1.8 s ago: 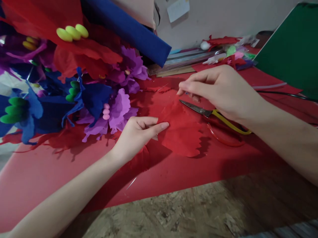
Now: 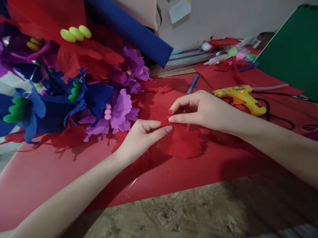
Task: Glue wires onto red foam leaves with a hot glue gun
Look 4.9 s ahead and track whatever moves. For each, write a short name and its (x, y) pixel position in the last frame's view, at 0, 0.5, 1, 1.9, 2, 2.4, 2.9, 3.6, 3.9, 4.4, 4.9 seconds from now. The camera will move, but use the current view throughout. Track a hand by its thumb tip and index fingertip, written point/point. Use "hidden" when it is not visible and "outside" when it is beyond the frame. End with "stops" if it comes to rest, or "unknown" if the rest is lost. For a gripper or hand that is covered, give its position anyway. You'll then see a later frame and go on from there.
red foam leaf with wire: (182, 137) (170, 128) (172, 128) (153, 138) (156, 131) (158, 120) (154, 142) (159, 135) (122, 153) stops
red foam leaf: hidden hidden hidden hidden hidden hidden hidden hidden hidden (158, 101) (163, 107)
left hand: (172, 129)/(166, 142) (161, 114)/(165, 121) (169, 132)/(169, 133) (139, 117)/(139, 124) (146, 126)/(140, 134) (138, 126)/(138, 132) (140, 120)/(143, 119) (144, 109)/(146, 104) (159, 96)/(161, 94) (161, 102)/(162, 95) (159, 103)/(160, 96)
right hand: (164, 123)/(168, 123) (170, 129)/(178, 130) (171, 124)/(180, 129) (165, 137)/(174, 142) (167, 130)/(175, 136) (171, 122)/(185, 126) (164, 139)/(160, 135) (172, 134)/(174, 134) (163, 145)/(157, 141) (172, 154)/(167, 155) (176, 127)/(175, 130)

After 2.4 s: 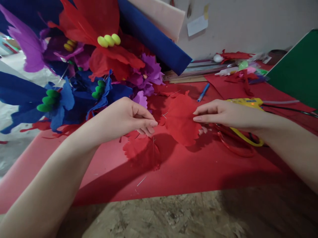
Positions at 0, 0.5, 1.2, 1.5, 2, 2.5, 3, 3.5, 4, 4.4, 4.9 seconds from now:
red foam leaf with wire: (182, 120) (169, 142) (176, 135) (139, 149) stops
red foam leaf: hidden hidden hidden hidden (170, 104) (176, 110) (199, 141) (206, 144) (203, 160) (202, 169) (201, 171)
left hand: (157, 125)/(157, 130) (159, 120)/(162, 119) (164, 110)/(166, 105) (178, 99)/(179, 98) (173, 105)/(174, 99) (172, 106)/(174, 100) (196, 142)/(192, 151) (199, 143)/(197, 148) (202, 156)/(205, 157) (200, 164)/(199, 170) (201, 165)/(199, 174)
right hand: (188, 124)/(200, 129) (177, 140)/(171, 137) (184, 137)/(187, 136) (175, 146)/(168, 142) (183, 156)/(177, 156) (189, 130)/(188, 133) (206, 134)/(214, 137) (202, 128)/(201, 133) (185, 121)/(178, 126) (157, 128)/(144, 123) (175, 125)/(172, 124)

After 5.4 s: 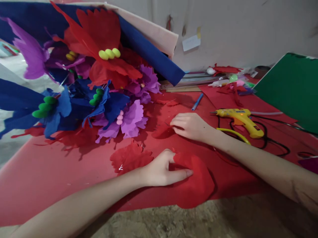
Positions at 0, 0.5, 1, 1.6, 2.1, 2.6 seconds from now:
red foam leaf: (166, 128) (176, 122) (177, 125) (159, 124) (156, 119) (153, 114)
right hand: (174, 128)/(171, 129) (182, 123)/(175, 121) (184, 123)/(174, 121) (154, 131)/(154, 122) (159, 125)/(155, 121) (155, 124)/(149, 119)

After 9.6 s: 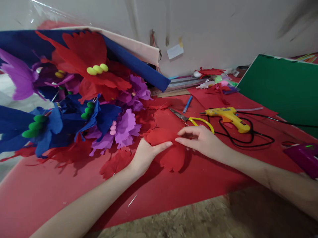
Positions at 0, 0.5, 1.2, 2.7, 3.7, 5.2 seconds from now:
red foam leaf: (167, 149) (174, 138) (178, 157) (173, 160) (174, 172) (174, 172)
left hand: (173, 141)/(168, 135) (174, 146)/(171, 149) (177, 157)/(177, 161) (174, 159)/(181, 156) (166, 162)/(179, 168) (175, 185)/(175, 174)
right hand: (176, 141)/(178, 143) (181, 116)/(182, 121) (158, 118)/(158, 124) (177, 99)/(178, 96) (196, 155)/(190, 159) (190, 161)/(189, 164)

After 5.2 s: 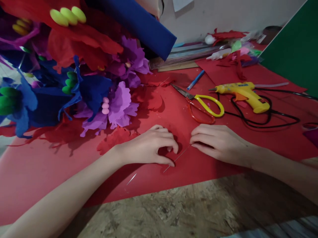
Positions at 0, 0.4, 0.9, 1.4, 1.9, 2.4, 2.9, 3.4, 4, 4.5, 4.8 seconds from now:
scissors with yellow and red handles: (197, 102) (197, 102) (197, 102) (197, 102) (197, 102) (197, 102) (197, 102) (196, 100) (203, 103) (212, 117) (212, 128)
thin silver wire: (178, 157) (178, 158) (177, 158) (177, 159) (178, 157) (175, 158) (179, 147) (178, 146) (182, 122) (157, 86) (184, 99)
left hand: (175, 167)/(175, 156) (175, 168)/(175, 156) (175, 167)/(175, 156) (174, 168)/(175, 156) (174, 167)/(175, 156) (180, 155)/(179, 154) (179, 148)/(183, 152) (174, 147)/(179, 152) (172, 129)/(172, 132) (157, 92)/(159, 95) (185, 101)/(189, 104)
right hand: (194, 143)/(191, 146) (193, 144)/(193, 147) (193, 144)/(193, 147) (192, 144)/(192, 146) (193, 143)/(192, 145) (193, 143)/(192, 146) (188, 143)/(186, 148) (197, 110)/(199, 110) (197, 102)/(198, 101) (207, 121)/(191, 118) (213, 133)/(201, 133)

